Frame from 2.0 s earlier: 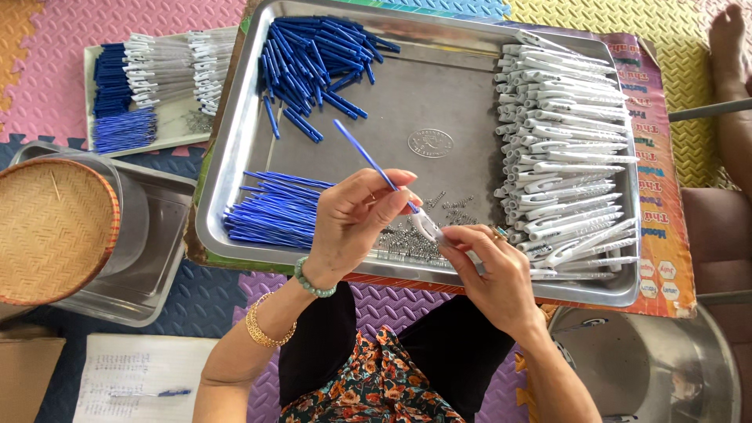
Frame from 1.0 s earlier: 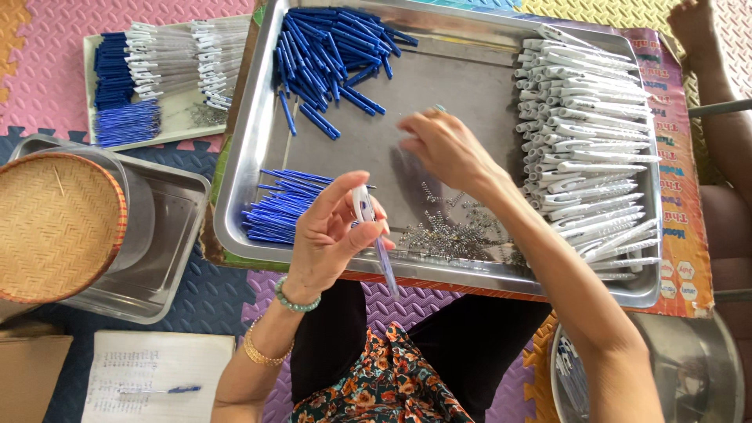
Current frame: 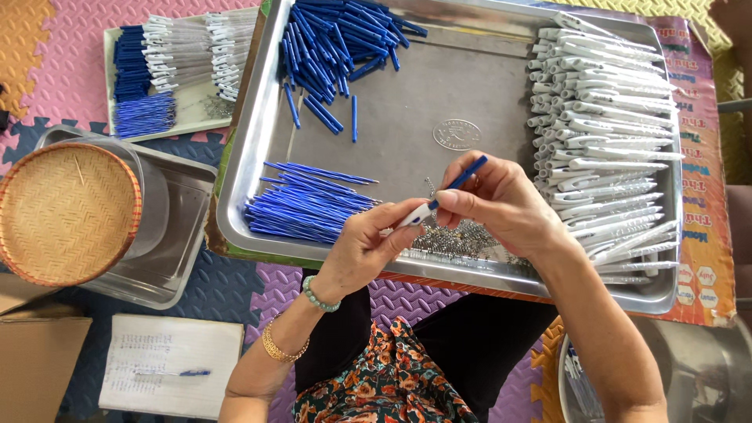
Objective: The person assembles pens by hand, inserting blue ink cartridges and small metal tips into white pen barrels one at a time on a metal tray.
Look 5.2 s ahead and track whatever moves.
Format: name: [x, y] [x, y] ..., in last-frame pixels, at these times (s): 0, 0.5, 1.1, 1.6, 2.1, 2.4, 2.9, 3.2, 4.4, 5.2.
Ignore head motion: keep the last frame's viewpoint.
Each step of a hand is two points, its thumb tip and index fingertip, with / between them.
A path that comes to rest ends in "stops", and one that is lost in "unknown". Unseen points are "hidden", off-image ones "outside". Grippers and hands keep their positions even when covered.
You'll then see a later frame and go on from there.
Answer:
white pen barrel: [409, 220] [420, 232] [437, 244] [446, 236] [503, 256] [554, 317] hidden hidden hidden hidden
dark blue pen plunger: [459, 181] [472, 207] [495, 225] [498, 220] [548, 252] [620, 326] hidden hidden hidden hidden
left hand: [413, 231]/[423, 200] [426, 244]/[440, 208] [443, 259]/[453, 229] [451, 255]/[459, 219] [479, 268]/[497, 244] [538, 332]/[554, 312] [441, 364]/[450, 342] [405, 337]/[398, 333] [327, 135]/[333, 127] [354, 175]/[345, 175]
right hand: [441, 198]/[442, 186] [461, 217]/[456, 198] [481, 224]/[478, 219] [492, 220]/[497, 201] [525, 275]/[509, 230] [563, 319]/[538, 298] [587, 355]/[588, 349] [575, 356]/[585, 350] [431, 191]/[429, 185] [429, 199]/[428, 190]

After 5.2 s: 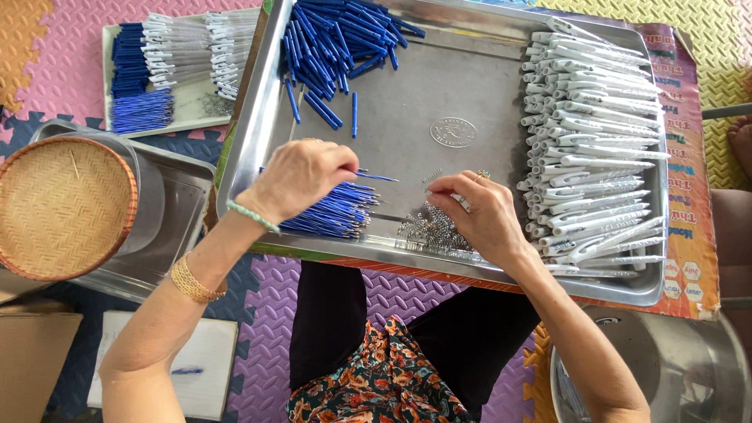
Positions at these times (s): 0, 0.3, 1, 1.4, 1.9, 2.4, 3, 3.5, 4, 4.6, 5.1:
thin blue ink cartridge: [358, 175] [371, 182] [379, 185] [401, 183] [369, 141] [333, 138] [351, 135] [356, 135] [370, 128] [414, 125] [414, 110]
white pen barrel: hidden hidden hidden hidden hidden hidden hidden hidden [644, 164] [475, 207] [444, 195]
left hand: [357, 175]/[349, 175] [381, 180]/[372, 183] [385, 182]/[382, 182] [415, 193]/[418, 162] [392, 168]/[404, 160] [352, 166]/[365, 151] [368, 168]/[381, 149] [373, 169]/[388, 150] [392, 162]/[405, 145] [442, 155]/[453, 134] [443, 179]/[455, 150]
right hand: [431, 199]/[431, 191] [425, 204]/[423, 197] [439, 205]/[437, 198] [434, 209]/[432, 199] [423, 193]/[434, 178] [610, 197]/[576, 163] [589, 195]/[570, 190] [592, 187]/[581, 167] [594, 181]/[595, 171] [468, 217]/[471, 200] [427, 209]/[436, 190]

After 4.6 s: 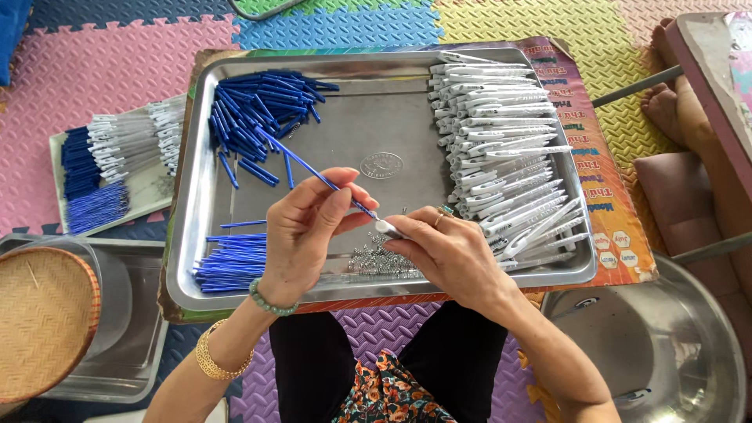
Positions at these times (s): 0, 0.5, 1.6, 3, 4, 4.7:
dark blue pen plunger: [289, 170] [289, 170] [339, 153] [385, 188] [389, 197] [412, 207]
thin blue ink cartridge: [315, 174] [307, 163] [266, 278] [326, 299] [329, 295] hidden
white pen barrel: [394, 230] [356, 227] [277, 242] [348, 261] [353, 253] [363, 250]
left hand: [345, 193]/[354, 173] [347, 215]/[352, 188] [278, 211]/[294, 185] [358, 239]/[389, 224] [354, 230]/[391, 219] [366, 221]/[397, 205]
right hand: [391, 241]/[389, 225] [348, 243]/[352, 224] [335, 159]/[331, 147] [388, 181]/[380, 165] [387, 193]/[389, 182] [399, 225]/[384, 202]

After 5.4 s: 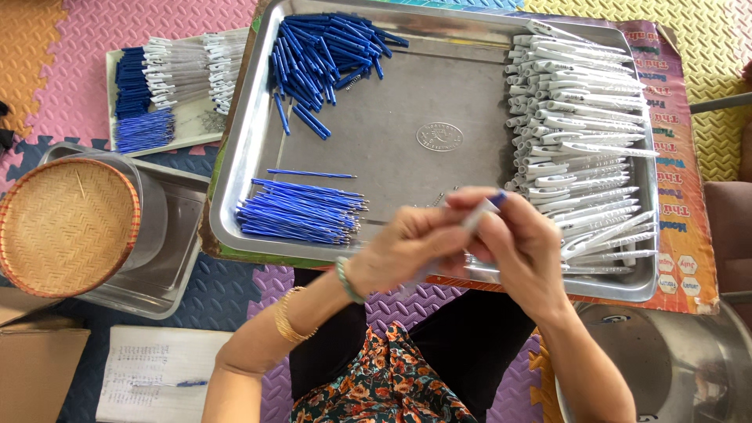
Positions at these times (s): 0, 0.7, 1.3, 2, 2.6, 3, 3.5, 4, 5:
white pen barrel: [461, 233] [572, 358] hidden hidden hidden hidden hidden hidden hidden
thin blue ink cartridge: hidden hidden hidden [330, 181] [355, 190] [367, 197] [381, 182] [406, 169] [385, 142]
white pen barrel: hidden hidden hidden hidden hidden hidden hidden [541, 223] [466, 202]
left hand: [465, 234]/[488, 217] [332, 184]/[337, 160] [318, 187]/[315, 187] [356, 185]/[348, 183] [372, 190]/[368, 188] [381, 196]/[378, 195] [396, 198]/[389, 131] [419, 187]/[435, 182] [409, 160]/[422, 153]
right hand: [499, 211]/[486, 183] [571, 364]/[571, 358] [652, 258]/[655, 243] [494, 217]/[484, 200] [429, 201]/[427, 196] [428, 205]/[427, 201] [436, 211]/[434, 204] [509, 216]/[512, 191] [479, 214]/[473, 190]

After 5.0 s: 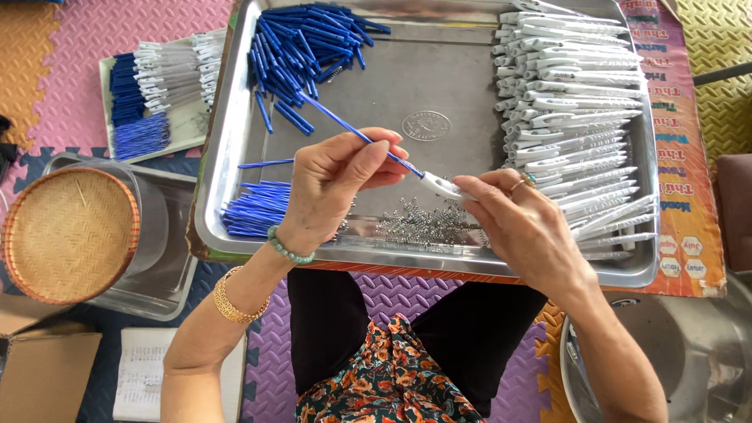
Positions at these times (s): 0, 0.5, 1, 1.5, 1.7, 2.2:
thin blue ink cartridge: [358, 134] [378, 130] [284, 199] [270, 225] [284, 227] [333, 235]
white pen barrel: [452, 192] [403, 180] [263, 160] [270, 183] [290, 188] [350, 202]
dark blue pen plunger: [297, 116] [297, 116] [297, 116] [308, 129] [336, 112] [417, 126]
left hand: [385, 152]/[399, 143] [399, 172]/[409, 142] [243, 135]/[257, 98] [265, 161]/[276, 129] [283, 162]/[299, 135] [357, 181]/[378, 155]
right hand: [467, 203]/[459, 178] [408, 207]/[406, 184] [339, 131]/[337, 123] [319, 136]/[320, 128] [336, 133]/[336, 117] [412, 122]/[422, 117]

